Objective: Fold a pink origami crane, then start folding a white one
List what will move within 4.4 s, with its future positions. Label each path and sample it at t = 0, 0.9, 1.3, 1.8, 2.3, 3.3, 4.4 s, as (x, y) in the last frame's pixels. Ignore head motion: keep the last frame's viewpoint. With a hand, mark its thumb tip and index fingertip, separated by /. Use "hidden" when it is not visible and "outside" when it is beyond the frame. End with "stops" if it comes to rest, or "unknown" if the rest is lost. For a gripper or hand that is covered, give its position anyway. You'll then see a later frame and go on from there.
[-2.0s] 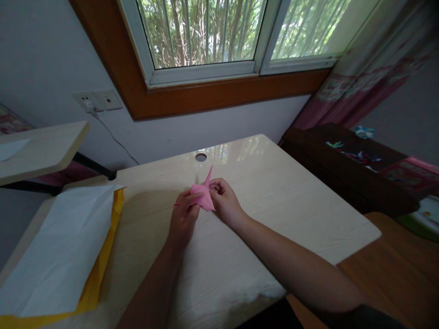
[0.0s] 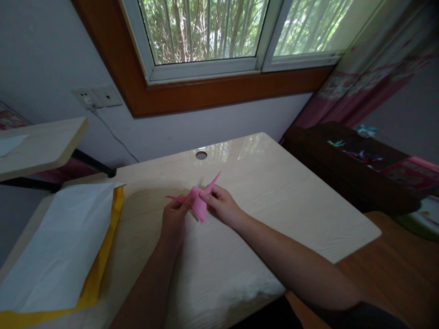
pink origami crane: (198, 200) (201, 191) (201, 190) (196, 188) (193, 189) (193, 198) (197, 201)
left hand: (194, 197)/(195, 198) (208, 203)/(206, 200) (204, 201)/(205, 206) (193, 196)/(183, 183) (194, 199)/(183, 183) (197, 202)/(194, 204) (202, 204)/(198, 202)
right hand: (201, 195)/(203, 199) (206, 188)/(208, 194) (206, 189)/(210, 195) (201, 194)/(202, 203) (199, 195)/(201, 208) (201, 199)/(201, 190) (200, 197)/(201, 196)

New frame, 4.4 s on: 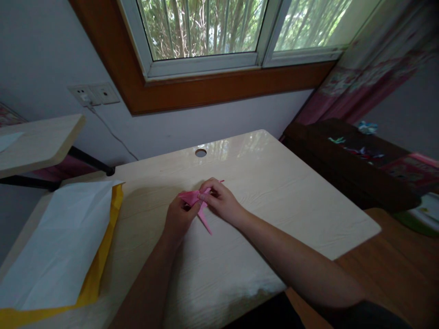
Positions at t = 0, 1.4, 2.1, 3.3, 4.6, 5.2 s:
left hand: (202, 202)/(198, 200) (203, 199)/(195, 188) (204, 201)/(195, 187) (192, 192)/(191, 192) stops
right hand: (200, 195)/(201, 194) (203, 190)/(205, 190) (205, 190)/(207, 189) (201, 193)/(210, 183) (201, 192)/(205, 187) (202, 192)/(206, 182)

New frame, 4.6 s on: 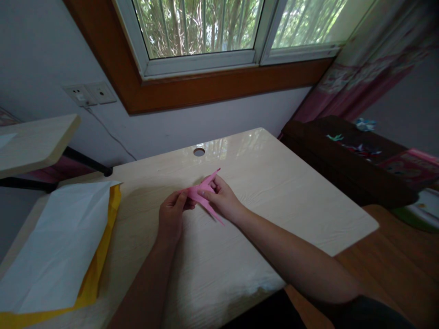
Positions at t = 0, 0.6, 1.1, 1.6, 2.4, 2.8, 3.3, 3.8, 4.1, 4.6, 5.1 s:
pink origami crane: (199, 194) (200, 196) (198, 192) (198, 205) (198, 204) (188, 195) (195, 196) (200, 193) stops
left hand: (187, 192)/(190, 195) (190, 193)/(190, 194) (189, 192)/(188, 193) (199, 199)/(198, 198) (200, 201)/(198, 205) (185, 191)/(185, 191) (192, 196)/(192, 196) (193, 194)/(192, 196) (193, 196)/(192, 195) (189, 192)/(190, 194) (181, 189)/(183, 191)
right hand: (199, 191)/(203, 187) (200, 191)/(204, 181) (200, 191)/(206, 179) (200, 201)/(205, 191) (205, 205)/(205, 197) (205, 196)/(201, 182) (202, 191)/(202, 194) (205, 184)/(207, 190) (202, 188)/(201, 193) (203, 187)/(204, 194) (203, 188)/(204, 195)

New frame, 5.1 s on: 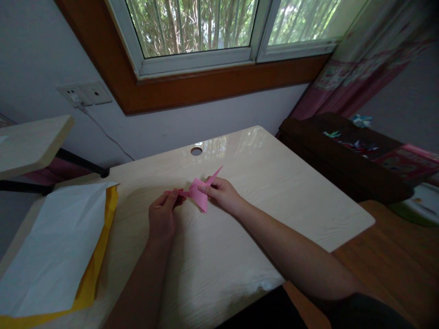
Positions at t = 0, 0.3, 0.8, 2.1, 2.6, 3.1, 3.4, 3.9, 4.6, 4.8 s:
left hand: (177, 189)/(180, 190) (185, 193)/(187, 192) (193, 198)/(192, 195) (190, 194)/(191, 192) (187, 192)/(186, 192) (192, 201)/(163, 181) (193, 201)/(192, 185) (188, 205)/(193, 189) (186, 196)/(187, 190) (185, 195)/(183, 191)
right hand: (200, 187)/(202, 194) (200, 187)/(199, 192) (201, 185)/(202, 189) (200, 186)/(197, 192) (199, 187)/(202, 192) (205, 178)/(209, 187) (204, 181)/(208, 188) (201, 187)/(204, 192) (205, 186)/(208, 181) (200, 194)/(200, 184)

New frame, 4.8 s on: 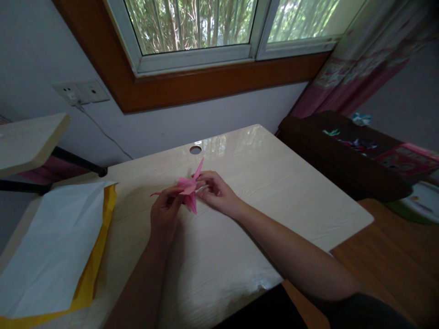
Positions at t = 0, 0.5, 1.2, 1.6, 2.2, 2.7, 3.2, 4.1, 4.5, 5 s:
pink origami crane: (189, 191) (194, 194) (195, 193) (194, 192) (193, 193) (194, 192) (200, 179) (189, 189) stops
left hand: (183, 194)/(182, 190) (190, 197)/(188, 195) (192, 196)/(185, 194) (191, 194)/(185, 189) (189, 194)/(179, 180) (188, 194)/(178, 178) (195, 200)/(180, 190) (190, 197)/(190, 193) (192, 196)/(189, 196) (190, 195)/(185, 192)
right hand: (199, 194)/(199, 183) (197, 190)/(198, 191) (196, 190)/(202, 188) (196, 190)/(203, 179) (196, 191)/(202, 167) (196, 190)/(201, 178) (203, 180)/(208, 172) (196, 192)/(195, 194) (196, 191)/(197, 192) (195, 193)/(200, 190)

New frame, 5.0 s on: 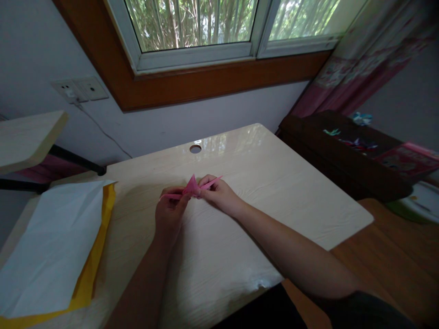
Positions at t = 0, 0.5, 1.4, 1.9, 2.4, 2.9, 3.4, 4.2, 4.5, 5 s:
pink origami crane: (192, 188) (193, 189) (192, 196) (195, 200) (180, 186) (186, 189) (189, 191) stops
left hand: (190, 194)/(184, 191) (191, 194)/(183, 193) (186, 194)/(181, 185) (192, 195)/(191, 190) (182, 191)/(169, 181) (189, 193)/(181, 182) (193, 194)/(184, 185) (193, 195)/(190, 186) stops
right hand: (195, 192)/(200, 189) (196, 191)/(200, 187) (198, 194)/(199, 194) (197, 198)/(196, 196) (197, 187)/(197, 182) (194, 194)/(195, 185) (196, 187)/(199, 186) (199, 184)/(202, 185) (199, 184)/(202, 185) (199, 185)/(202, 176)

